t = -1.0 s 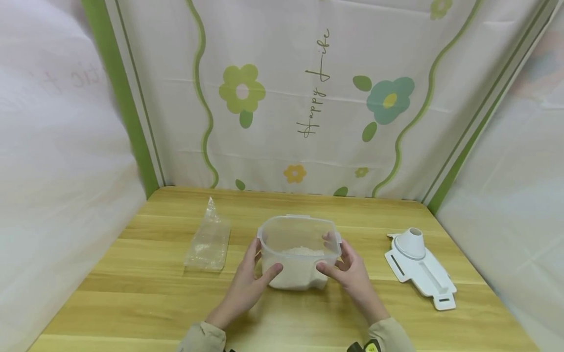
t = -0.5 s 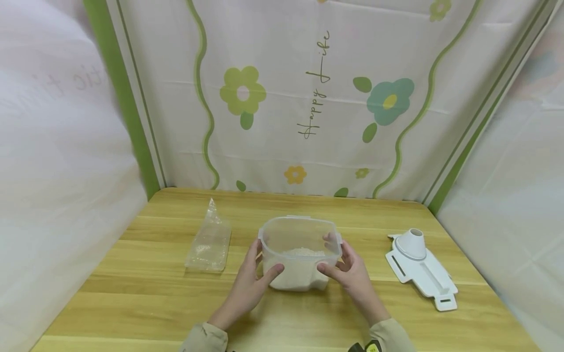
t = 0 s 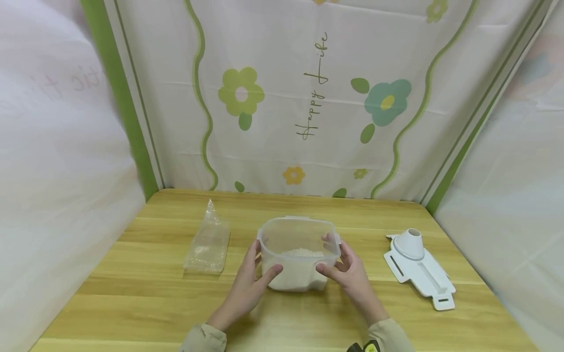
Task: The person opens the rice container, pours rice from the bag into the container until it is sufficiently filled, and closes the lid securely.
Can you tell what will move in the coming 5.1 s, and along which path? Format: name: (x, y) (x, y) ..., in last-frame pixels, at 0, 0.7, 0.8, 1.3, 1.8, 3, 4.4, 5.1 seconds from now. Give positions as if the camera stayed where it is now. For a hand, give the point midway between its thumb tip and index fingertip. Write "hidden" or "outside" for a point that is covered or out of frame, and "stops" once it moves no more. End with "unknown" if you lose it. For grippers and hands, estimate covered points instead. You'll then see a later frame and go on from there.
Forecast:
right hand: (323, 254) (323, 253) (323, 253) (323, 253) (323, 253) (387, 246) (436, 248) (438, 254)

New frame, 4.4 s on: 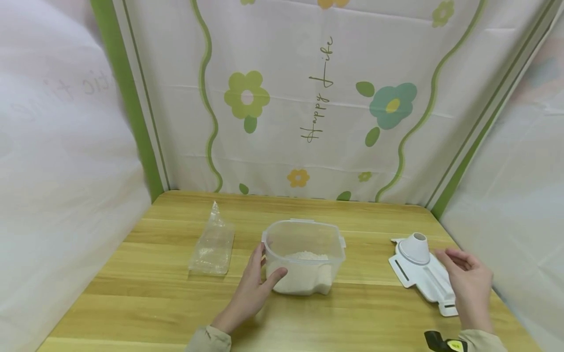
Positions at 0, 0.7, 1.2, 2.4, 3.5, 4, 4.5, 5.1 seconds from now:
right hand: (443, 253) (445, 258) (444, 259) (444, 265) (436, 267) stops

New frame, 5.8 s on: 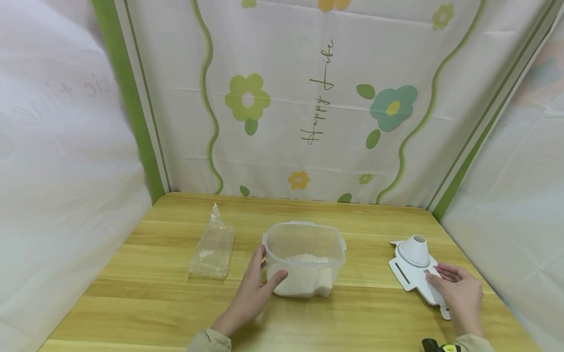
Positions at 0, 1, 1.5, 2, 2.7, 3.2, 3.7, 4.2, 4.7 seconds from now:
white container lid with funnel spout: (422, 272) (421, 271) (421, 270) (420, 269) (416, 266) (408, 264) (401, 262) (398, 260) (395, 256)
right hand: (436, 273) (434, 272) (433, 271) (432, 269) (427, 267) (420, 264) (413, 261) (411, 260) (410, 255)

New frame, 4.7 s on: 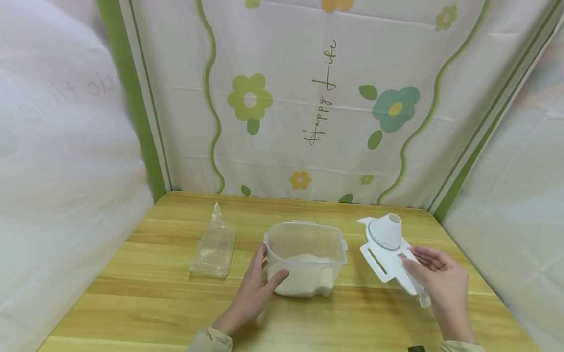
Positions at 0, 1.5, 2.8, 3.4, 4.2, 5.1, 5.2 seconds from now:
white container lid with funnel spout: (396, 257) (383, 247) (347, 246) (329, 244) (311, 239) (305, 245) (305, 244)
right hand: (410, 256) (401, 246) (365, 243) (348, 240) (328, 230) (317, 232) (317, 232)

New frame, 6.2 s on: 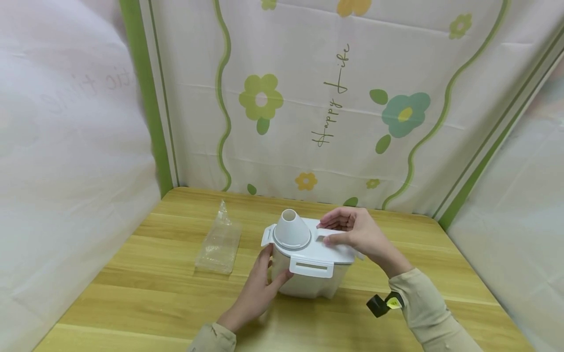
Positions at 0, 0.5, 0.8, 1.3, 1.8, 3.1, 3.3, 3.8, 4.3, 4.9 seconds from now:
left hand: (283, 257) (285, 257) (285, 257) (285, 258) (285, 258) (271, 249) stops
right hand: (323, 233) (323, 235) (327, 240) (327, 242) (327, 240) (338, 236) (341, 239) stops

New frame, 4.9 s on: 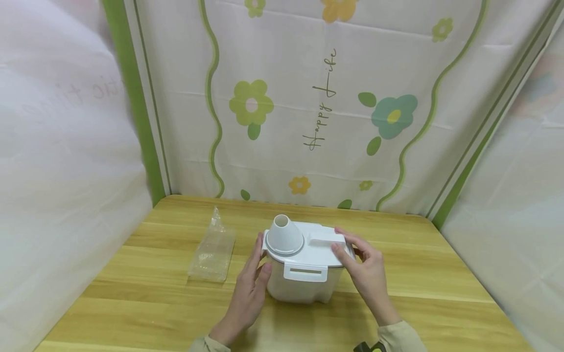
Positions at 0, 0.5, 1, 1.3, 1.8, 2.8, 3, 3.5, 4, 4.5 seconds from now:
left hand: (264, 252) (264, 252) (265, 252) (265, 253) (264, 252) (265, 254) (265, 254) (267, 244) (271, 236) (271, 236)
right hand: (336, 243) (335, 243) (335, 242) (335, 243) (336, 242) (342, 242) (342, 243) (349, 244) (350, 248) (350, 250)

